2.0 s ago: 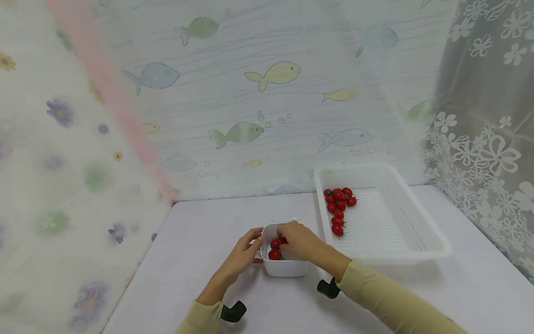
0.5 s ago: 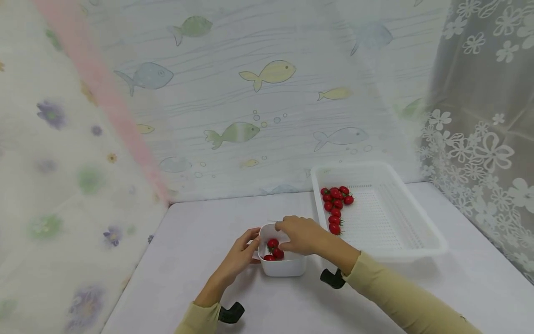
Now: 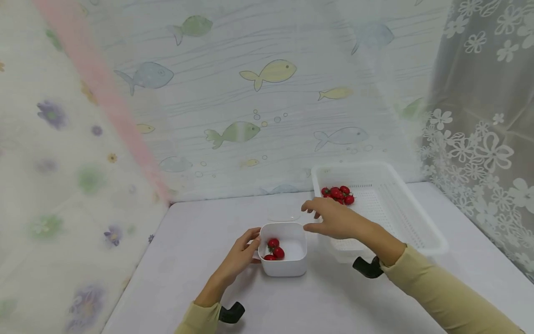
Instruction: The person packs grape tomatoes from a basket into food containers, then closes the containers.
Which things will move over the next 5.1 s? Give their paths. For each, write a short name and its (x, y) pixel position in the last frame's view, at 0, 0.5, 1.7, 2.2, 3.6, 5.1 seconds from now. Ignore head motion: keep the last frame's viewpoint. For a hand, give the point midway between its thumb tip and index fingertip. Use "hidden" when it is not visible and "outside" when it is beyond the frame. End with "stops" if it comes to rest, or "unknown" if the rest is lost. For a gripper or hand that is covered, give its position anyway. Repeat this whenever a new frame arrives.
red grape tomato: (350, 199) (350, 199) (350, 199) (350, 199) (352, 198) (336, 196)
right hand: (302, 221) (334, 196) (358, 192) (350, 199) (348, 197) (334, 194)

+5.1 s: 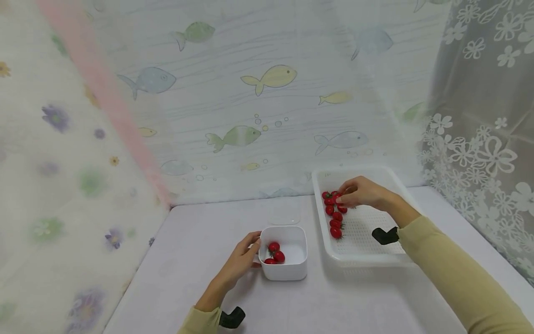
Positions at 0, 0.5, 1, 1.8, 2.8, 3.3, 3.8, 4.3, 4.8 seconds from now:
red grape tomato: (279, 257) (279, 257) (279, 257) (279, 257) (279, 257) (279, 257) (279, 257) (272, 248) (268, 248)
red grape tomato: (338, 199) (335, 200) (323, 206) (308, 222) (290, 234) (279, 230) (276, 234) (275, 239) (274, 240)
right hand: (335, 198) (331, 199) (322, 206) (307, 221) (287, 236) (275, 231) (271, 235) (270, 236) (266, 238)

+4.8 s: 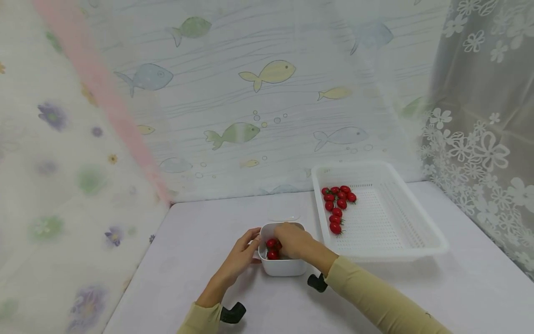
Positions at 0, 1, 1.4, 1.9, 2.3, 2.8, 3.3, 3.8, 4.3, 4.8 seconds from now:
right hand: (269, 244) (281, 248) (292, 240) (309, 227) (325, 216) (344, 206) (357, 198) (363, 196) stops

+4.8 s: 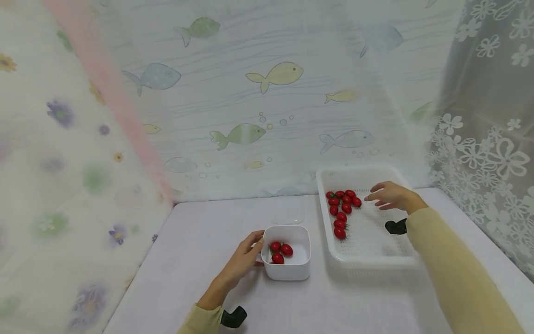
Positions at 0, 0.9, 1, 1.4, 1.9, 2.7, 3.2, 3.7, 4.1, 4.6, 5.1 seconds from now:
red grape tomato: (356, 202) (356, 202) (356, 202) (354, 204) (356, 199) (351, 195) (346, 199) (336, 209) (325, 212) (312, 221) (298, 231)
right hand: (366, 195) (354, 202) (353, 203) (354, 207) (354, 199) (347, 194) (345, 200) (335, 210) (324, 214) (311, 222) (296, 233)

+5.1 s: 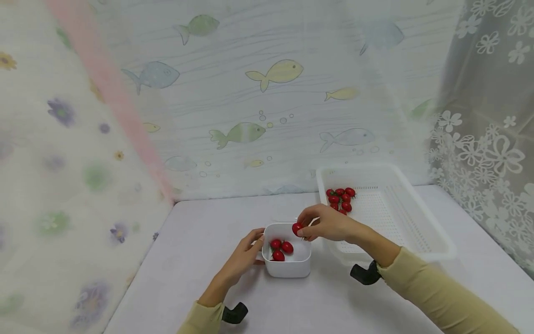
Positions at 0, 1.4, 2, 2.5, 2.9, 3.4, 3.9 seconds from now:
red grape tomato: (298, 228) (281, 249) (284, 254) (287, 257) stops
right hand: (295, 230) (272, 255) (276, 258) (278, 259) (284, 254) (324, 225) (346, 209)

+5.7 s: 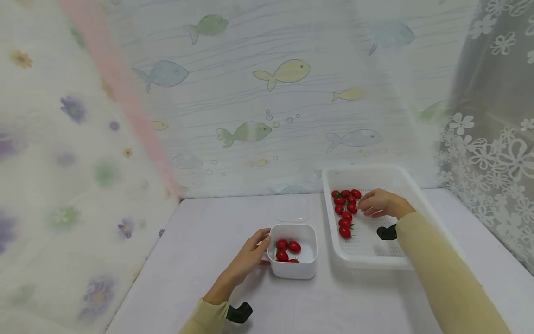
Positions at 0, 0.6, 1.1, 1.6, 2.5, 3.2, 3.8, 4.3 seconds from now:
red grape tomato: (352, 208) (352, 209) (354, 205) (351, 202) (349, 201) (347, 204) (338, 205) (318, 220)
right hand: (357, 205) (349, 207) (350, 205) (349, 199) (345, 198) (343, 202) (335, 204) (315, 218)

